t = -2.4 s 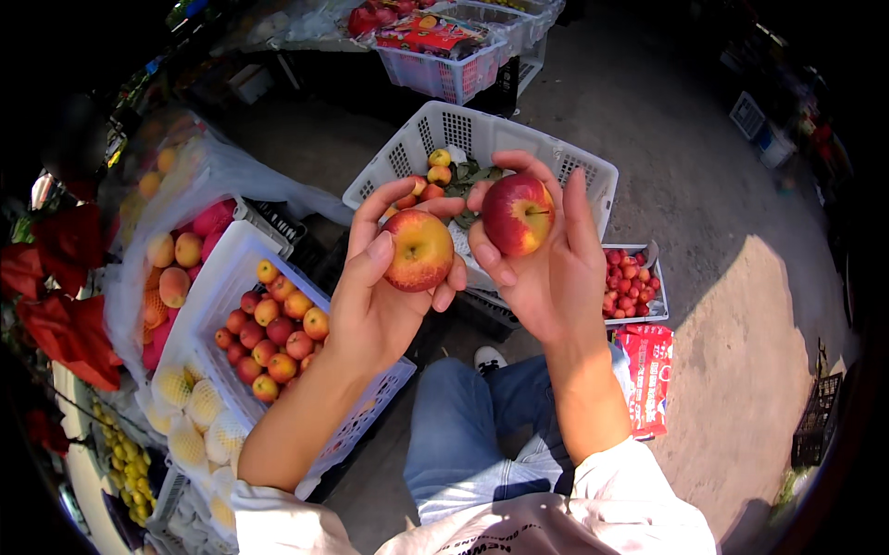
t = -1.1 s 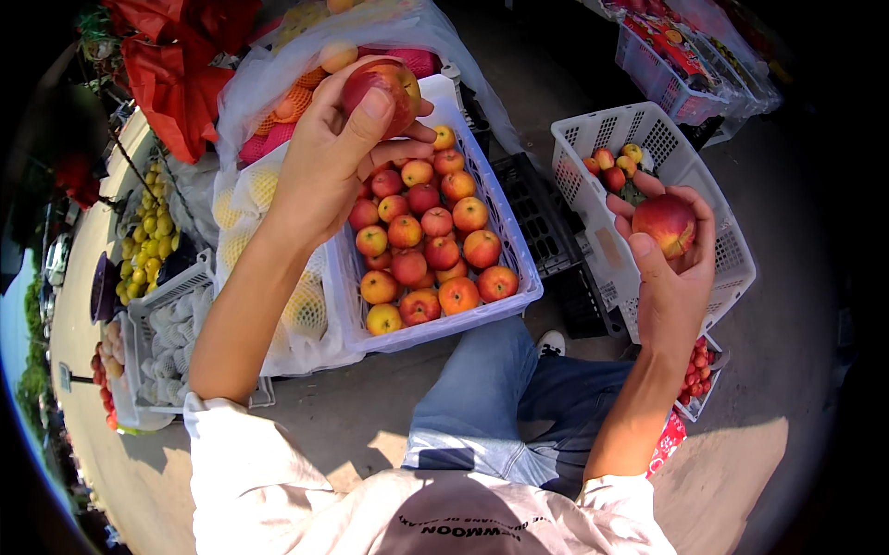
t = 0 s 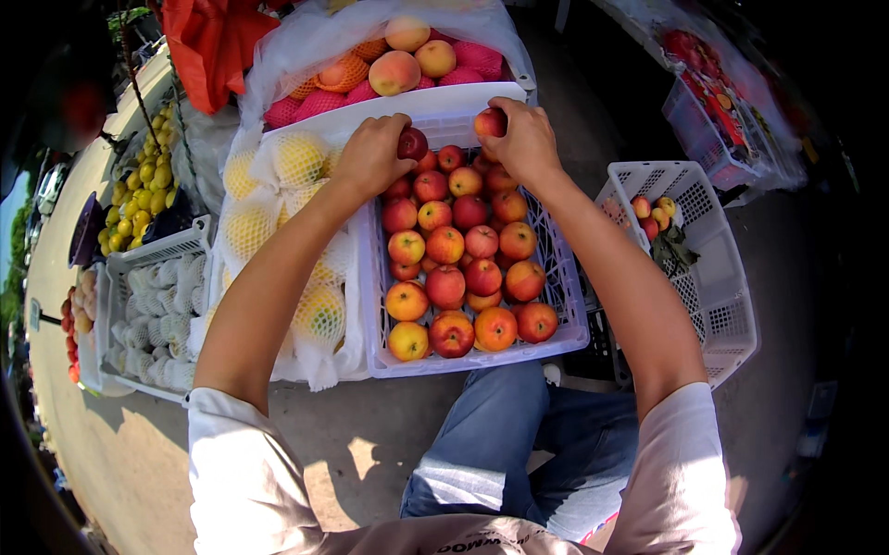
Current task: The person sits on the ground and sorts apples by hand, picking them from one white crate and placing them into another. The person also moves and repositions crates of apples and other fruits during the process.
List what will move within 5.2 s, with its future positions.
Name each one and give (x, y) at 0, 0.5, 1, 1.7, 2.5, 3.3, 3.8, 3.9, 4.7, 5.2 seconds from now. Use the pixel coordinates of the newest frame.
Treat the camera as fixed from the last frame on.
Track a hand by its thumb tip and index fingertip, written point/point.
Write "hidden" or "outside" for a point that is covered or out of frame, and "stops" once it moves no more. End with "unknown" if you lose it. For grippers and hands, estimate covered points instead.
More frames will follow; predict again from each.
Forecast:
red-yellow apple: (410, 144) (439, 144) (437, 145) (438, 167) (436, 171) (436, 171) (436, 171) (436, 171) hidden hidden
dark red apple: (490, 123) (467, 152) (470, 150) (470, 159) (471, 153) (471, 153) (471, 153) (471, 153) hidden hidden
large white plastic crate: (681, 264) (681, 264) (681, 264) (681, 264) (681, 264) (681, 264) (681, 264) (681, 264) (685, 286) (739, 403)
left hand: (408, 162)/(408, 125) (433, 165)/(436, 123) (433, 162)/(434, 125) (442, 196)/(422, 144) (443, 185)/(415, 146) (414, 384)/(424, 388) (472, 418)/(464, 421) (481, 396)/(471, 396) (634, 315)/(613, 316) (658, 430)/(642, 418)
right hand: (486, 138)/(493, 106) (483, 149)/(471, 132) (482, 161)/(480, 137) (492, 176)/(482, 138) (495, 169)/(492, 129) (539, 237)/(548, 223) (633, 389)/(633, 378) (648, 435)/(649, 428) (674, 398)/(669, 391) (688, 545)/(687, 537)

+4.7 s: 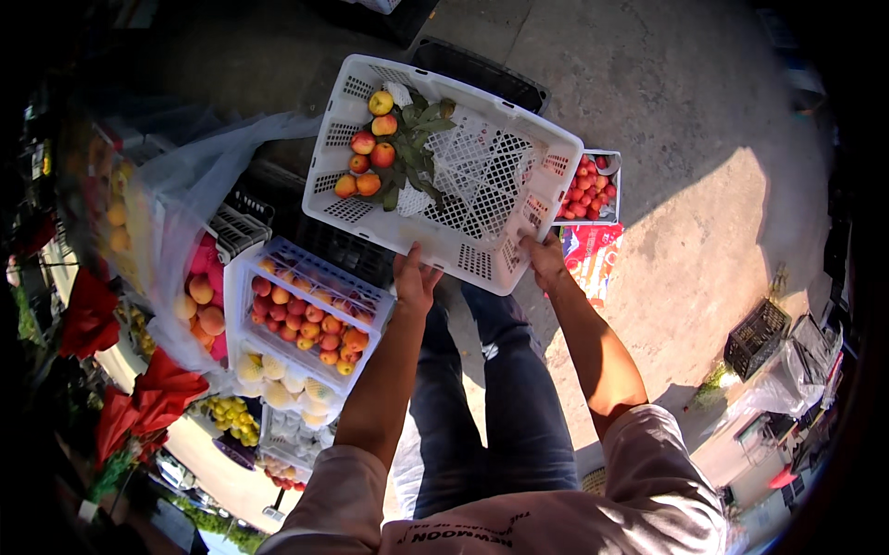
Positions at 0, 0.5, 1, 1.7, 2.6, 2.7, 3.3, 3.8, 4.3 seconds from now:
large white plastic crate: (442, 173) (573, 241) (542, 226) (489, 189) (503, 194) (509, 191) (535, 206) (549, 203) (446, 168)
left hand: (417, 246)/(414, 242) (511, 290)/(498, 279) (455, 261)/(448, 263) (434, 233)/(439, 223) (468, 241)/(475, 224) (466, 239)/(471, 223) (485, 256)/(496, 244) (472, 242)/(473, 231) (390, 233)/(367, 229)
right hand: (522, 240)/(521, 227) (629, 341)/(630, 328) (609, 322)/(623, 311) (407, 247)/(462, 170) (424, 282)/(477, 194) (451, 300)/(513, 214) (416, 312)/(447, 238) (543, 338)/(604, 277) (558, 241)/(582, 222)

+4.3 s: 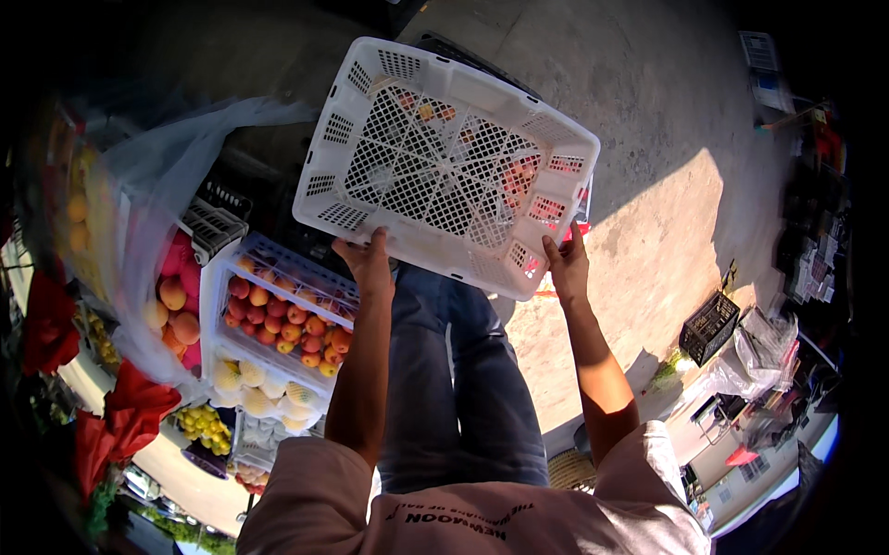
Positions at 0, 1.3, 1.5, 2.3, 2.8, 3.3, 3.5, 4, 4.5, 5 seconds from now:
large white plastic crate: (444, 166) (417, 142) stops
newspaper-lined gray crate: hidden (529, 184) (525, 182) (590, 274) (565, 267) (514, 191) (510, 192) (508, 198) (494, 188) (482, 171)
left hand: (383, 230)/(357, 225) (488, 218)/(473, 210) (485, 198)/(476, 190) (537, 289)/(532, 279) (451, 250)/(450, 232) (405, 152)/(411, 146) (418, 160)/(426, 158) (398, 161)/(406, 164) (423, 182)/(408, 167) (467, 227)/(453, 221)
right hand: (547, 241)/(567, 223) (591, 200)/(593, 194) (579, 185)/(577, 184) (636, 291)/(642, 275) (628, 324)/(644, 302) (581, 260)/(594, 239) (574, 254)/(588, 232) (533, 233)/(560, 214) (513, 225)/(543, 205) (508, 156)/(525, 131)

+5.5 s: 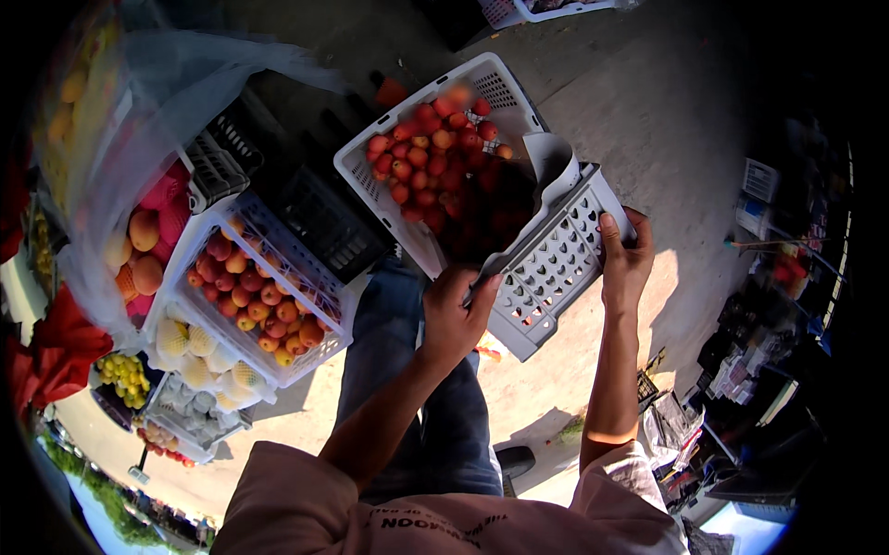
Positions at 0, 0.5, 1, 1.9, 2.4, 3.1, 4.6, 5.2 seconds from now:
large white plastic crate: (444, 164) (444, 164) (444, 164) (444, 164) (444, 164) (444, 164) (488, 177) (511, 177)
newspaper-lined gray crate: (535, 250) (556, 262) (572, 297) (593, 328) (530, 300) (521, 302) (268, 297) (353, 256)
left hand: (496, 279)/(483, 283) (512, 285)/(498, 292) (536, 344)/(519, 343) (549, 397)/(532, 394) (513, 421)/(515, 411) (485, 358)/(460, 341) (277, 370)/(262, 347) (321, 320)/(308, 303)
right hand: (605, 216)/(613, 214) (637, 233)/(645, 236) (662, 286)/(668, 284) (682, 340)/(690, 331) (633, 361)/(605, 351) (579, 348)/(575, 334) (557, 256)/(560, 235) (563, 263)/(568, 238)

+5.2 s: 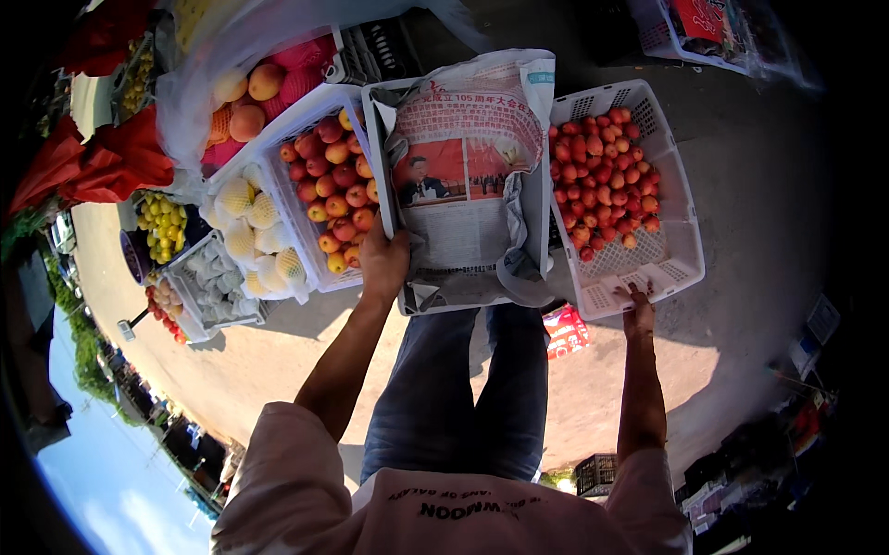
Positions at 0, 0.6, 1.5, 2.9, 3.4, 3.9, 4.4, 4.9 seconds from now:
large white plastic crate: (618, 194) (609, 195) (606, 174) (627, 177) stops
newspaper-lined gray crate: (461, 187) (380, 178) (423, 206) (494, 153) (485, 150) (517, 130) (573, 118) (541, 137)
left hand: (402, 233)/(395, 212) (328, 251)/(327, 232) (370, 281)/(371, 264) (427, 238)/(408, 228) (427, 249)/(407, 238) (381, 300)/(374, 296) (292, 286)/(294, 281) (292, 296)/(290, 290)
right hand: (632, 296)/(645, 275) (627, 299)/(640, 278) (620, 285)/(633, 265) (546, 184)/(554, 174) (536, 180)/(547, 176) (555, 172)/(564, 157) (590, 162)/(597, 162) (565, 179)/(575, 181)

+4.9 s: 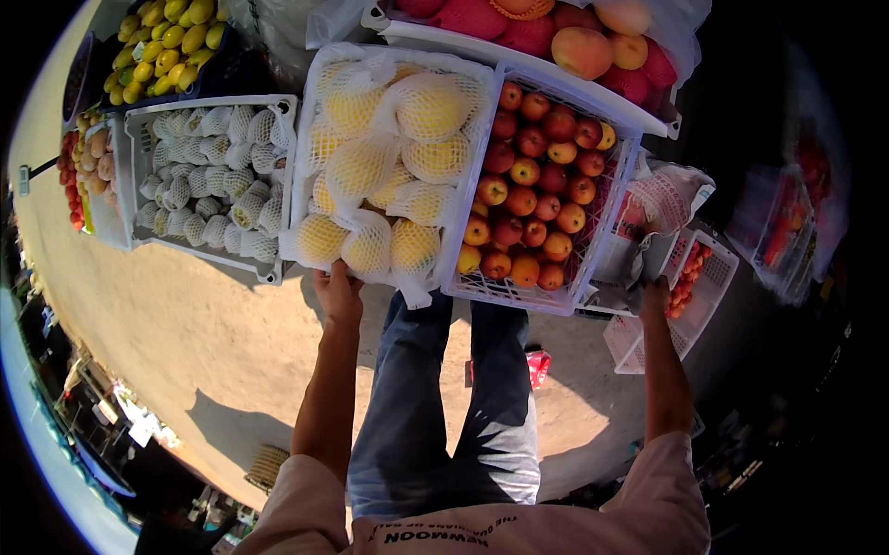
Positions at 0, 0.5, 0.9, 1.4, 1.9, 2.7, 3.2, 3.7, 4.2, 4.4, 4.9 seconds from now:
newspaper-lined gray crate: (646, 236) (630, 236) (613, 229) (615, 230) (638, 279) (671, 328) (684, 348) (677, 328) (687, 338) (684, 335) (716, 356)
left hand: (343, 257)/(334, 245) (344, 280)/(353, 270) (491, 287)/(495, 276) (482, 283)/(483, 274) (490, 285)/(479, 263) (593, 379)/(583, 343) (543, 340)/(537, 333) (530, 344)/(524, 341) (521, 349)/(516, 342) (516, 347)/(513, 340) (464, 330)/(468, 330)
right hand: (646, 277)/(650, 281) (643, 267)/(645, 270) (638, 266)/(641, 272) (642, 276)/(644, 279) (661, 335)/(663, 342) (663, 387)/(661, 393) (659, 394)/(660, 394) (646, 361)/(644, 371) (654, 370)/(652, 372) (664, 371)/(653, 369) (657, 359)/(665, 352)

